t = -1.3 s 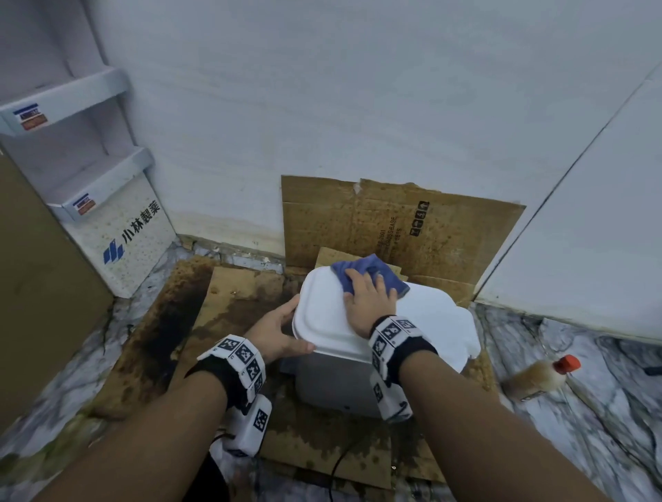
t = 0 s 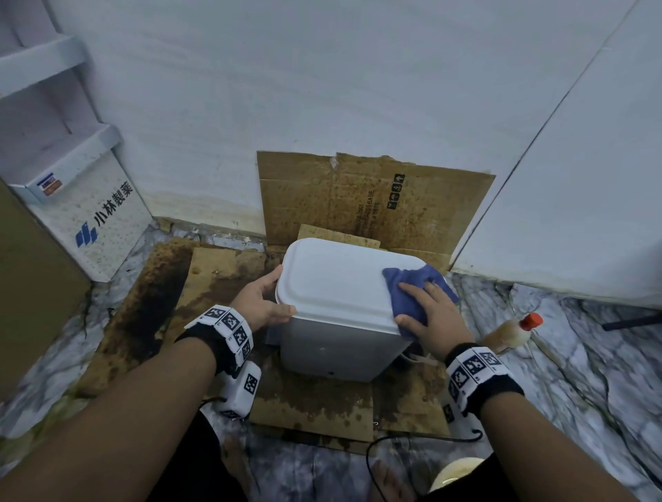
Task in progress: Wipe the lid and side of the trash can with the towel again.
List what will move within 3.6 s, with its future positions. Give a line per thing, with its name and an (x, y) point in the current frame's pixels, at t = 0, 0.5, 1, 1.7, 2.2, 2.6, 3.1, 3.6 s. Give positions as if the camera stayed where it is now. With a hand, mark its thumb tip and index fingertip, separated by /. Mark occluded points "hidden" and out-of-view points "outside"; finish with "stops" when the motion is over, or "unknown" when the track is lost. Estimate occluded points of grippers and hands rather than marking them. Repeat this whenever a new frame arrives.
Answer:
white lidded trash can: (350, 302) (351, 305) (363, 305) (364, 335) (354, 375) (356, 382) (357, 378) (356, 357)
blue towel: (416, 292) (339, 278) (297, 252) (298, 282) (358, 335) (416, 350) (315, 325) (438, 342)
left hand: (297, 312)/(288, 267) (284, 321)/(283, 275) (286, 317)/(284, 281) (295, 331)/(281, 280) (301, 383)/(284, 311) (301, 384)/(279, 315) (301, 375)/(276, 307) (305, 353)/(293, 301)
right hand: (396, 313)/(402, 281) (318, 307)/(318, 270) (269, 276)/(281, 252) (278, 295)/(288, 267) (349, 348)/(352, 323) (406, 358)/(407, 336) (305, 340)/(309, 308) (424, 348)/(432, 321)

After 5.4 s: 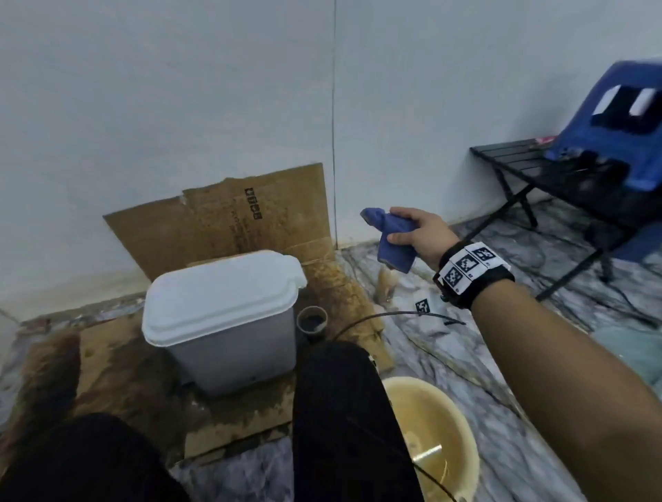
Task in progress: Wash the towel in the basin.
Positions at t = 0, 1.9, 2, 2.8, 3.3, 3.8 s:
white lidded trash can: (225, 319) (225, 319) (225, 319) (224, 306) (188, 303) (212, 293)

